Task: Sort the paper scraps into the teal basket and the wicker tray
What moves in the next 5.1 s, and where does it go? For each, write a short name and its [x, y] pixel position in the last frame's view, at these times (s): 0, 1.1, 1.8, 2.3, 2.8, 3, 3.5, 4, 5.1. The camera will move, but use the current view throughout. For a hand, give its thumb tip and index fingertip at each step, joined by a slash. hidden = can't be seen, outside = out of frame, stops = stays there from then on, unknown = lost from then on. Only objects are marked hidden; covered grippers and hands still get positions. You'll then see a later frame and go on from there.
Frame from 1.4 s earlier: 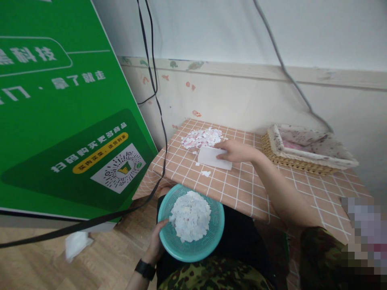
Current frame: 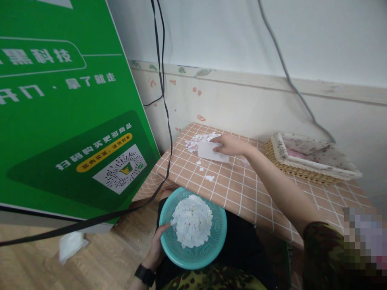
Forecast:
white plastic scraper card: [213, 152] [213, 162] [212, 165] [215, 167] [217, 171] [213, 169] [230, 167] [219, 183] [206, 188]
small bunch of white paper scraps: [206, 174] [206, 174] [205, 176] [203, 176] [204, 176] [204, 176] [204, 176] [203, 178] [194, 185]
left hand: [170, 223]/[176, 222] [170, 224]/[176, 222] [169, 224]/[175, 222] [170, 224]/[175, 221] [170, 224]/[175, 222] [170, 225]/[175, 223] [168, 226]/[173, 222] [167, 223]/[171, 218] [164, 217]/[171, 213]
right hand: [215, 150]/[209, 147] [217, 159]/[214, 156] [216, 163]/[208, 160] [220, 166]/[214, 163] [222, 167]/[216, 165] [217, 166]/[211, 164] [237, 166]/[230, 160] [225, 193]/[217, 175] [212, 194]/[205, 181]

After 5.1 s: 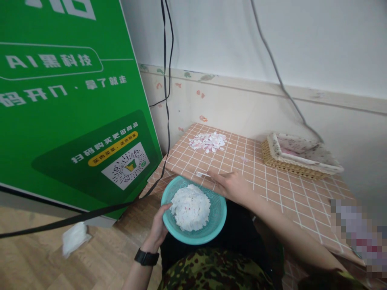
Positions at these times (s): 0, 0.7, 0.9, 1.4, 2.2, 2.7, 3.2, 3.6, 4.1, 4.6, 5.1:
white plastic scraper card: [210, 178] [226, 158] [218, 155] [234, 158] [237, 163] [237, 162] [237, 166] [239, 165] [237, 169] [236, 171] [232, 164]
left hand: [172, 204]/[177, 202] [172, 205]/[176, 203] [174, 208]/[177, 205] [176, 213]/[179, 212] stops
right hand: [215, 184]/[208, 172] [233, 161]/[228, 153] [225, 157]/[220, 150] [241, 157]/[233, 156] [242, 162]/[240, 152] [242, 160]/[239, 151] [243, 164]/[238, 155] [245, 163]/[241, 153] [243, 167]/[236, 159] [245, 172]/[236, 166] [239, 167]/[233, 159]

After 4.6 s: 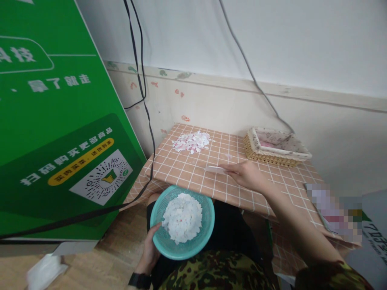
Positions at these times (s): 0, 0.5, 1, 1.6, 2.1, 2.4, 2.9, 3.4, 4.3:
white plastic scraper card: [220, 170] [216, 163] [216, 157] [223, 160] [212, 163] [212, 160] [205, 163] [197, 167] [200, 160]
right hand: [229, 170]/[220, 165] [224, 165]/[217, 158] [222, 155]/[220, 147] [230, 158]/[227, 150] [217, 163]/[211, 156] [218, 159]/[213, 152] [209, 160]/[207, 151] [205, 168]/[197, 162] [210, 162]/[203, 154]

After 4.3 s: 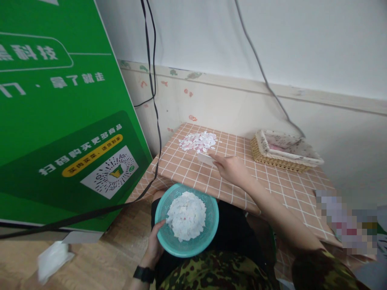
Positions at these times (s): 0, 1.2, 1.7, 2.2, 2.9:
white plastic scraper card: [207, 160] [216, 160] [218, 172] [227, 168] [215, 156]
right hand: [217, 162]/[211, 154] [220, 157]/[217, 150] [222, 169]/[223, 162] [233, 165]/[232, 156] [220, 155]/[216, 148]

